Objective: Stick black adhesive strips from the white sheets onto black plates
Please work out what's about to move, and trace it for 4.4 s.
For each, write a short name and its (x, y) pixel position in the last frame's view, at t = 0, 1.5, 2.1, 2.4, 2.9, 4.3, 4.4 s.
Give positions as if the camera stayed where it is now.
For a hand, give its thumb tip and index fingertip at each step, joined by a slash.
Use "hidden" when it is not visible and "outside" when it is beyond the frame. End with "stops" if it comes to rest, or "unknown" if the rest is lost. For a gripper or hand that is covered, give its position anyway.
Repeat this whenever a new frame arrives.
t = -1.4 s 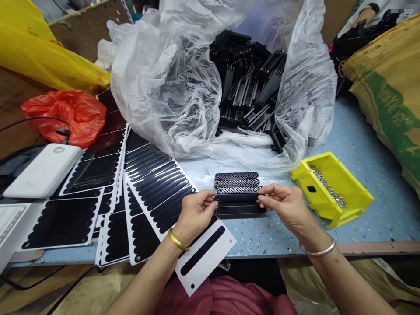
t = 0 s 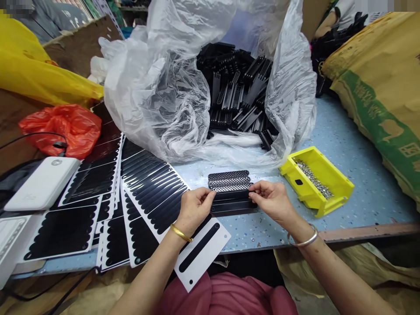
left hand: (215, 191)/(214, 202) (216, 193)/(212, 201) (217, 193)/(213, 201) (217, 193)/(213, 201) (216, 193)/(213, 200) (217, 198)/(215, 194) (228, 210)/(233, 197)
right hand: (249, 193)/(248, 192) (253, 188)/(251, 191) (251, 190)/(256, 187) (252, 191)/(256, 188) (251, 190)/(255, 189) (257, 189)/(255, 200) (254, 193)/(252, 198)

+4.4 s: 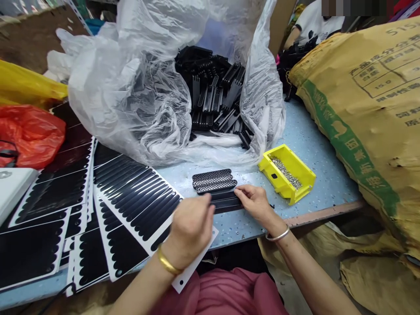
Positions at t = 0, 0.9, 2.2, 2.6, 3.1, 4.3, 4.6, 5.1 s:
black adhesive strip: (188, 248) (188, 248) (199, 260) (198, 261) (200, 249) (219, 192) (220, 194) (222, 189)
white sheet of black strips: (154, 210) (154, 210) (160, 225) (156, 225) (155, 223) (147, 209) stops
left hand: (213, 208)/(217, 196) (188, 222)/(184, 203) (172, 284)/(178, 291) (173, 286)/(183, 274) (172, 279)/(181, 272) (200, 186)/(197, 191) (199, 184)/(197, 190) (204, 189)/(201, 183)
right hand: (237, 190)/(236, 195) (237, 191)/(235, 199) (180, 299)/(187, 295) (178, 297)/(180, 293) (187, 277)/(190, 295) (244, 200)/(243, 198) (244, 195)/(242, 195) (243, 191)/(242, 182)

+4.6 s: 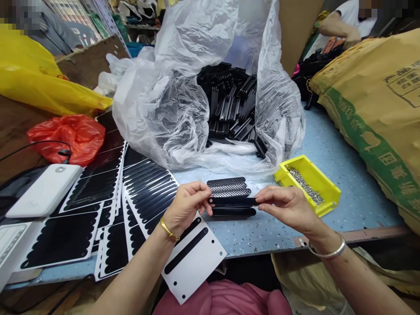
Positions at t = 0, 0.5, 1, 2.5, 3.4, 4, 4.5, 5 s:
black adhesive strip: (233, 201) (235, 196) (234, 191) (230, 192) stops
left hand: (214, 189)/(211, 195) (218, 195)/(215, 189) (219, 190)/(215, 183) (208, 195)/(211, 202) (210, 194)/(212, 200) (210, 198)/(213, 197) stops
right hand: (258, 205)/(256, 204) (258, 200)/(256, 191) (255, 189)/(256, 189) (250, 187)/(256, 194) (245, 188)/(252, 195) (245, 188)/(252, 194) (245, 187)/(252, 194) (248, 187)/(254, 194)

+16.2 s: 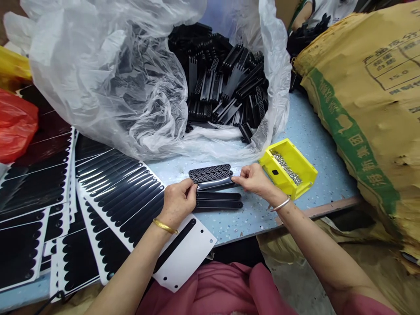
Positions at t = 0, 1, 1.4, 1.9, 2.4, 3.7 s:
black adhesive strip: (215, 184) (232, 184) (221, 184) (217, 191) (215, 189) (214, 195)
white sheet of black strips: (139, 213) (139, 213) (139, 213) (139, 213) (139, 213) (152, 215)
black plastic plate: (215, 185) (232, 185) (221, 185) (217, 192) (215, 190) (214, 196)
left hand: (196, 185)/(190, 197) (229, 197)/(235, 182) (210, 192)/(214, 182) (188, 196)/(190, 192) (198, 184)/(193, 198) (167, 279)/(174, 277)
right hand: (232, 178)/(243, 182) (231, 175)/(233, 181) (234, 176)/(235, 184) (246, 177)/(251, 191) (229, 185)/(229, 194) (184, 272)/(184, 255)

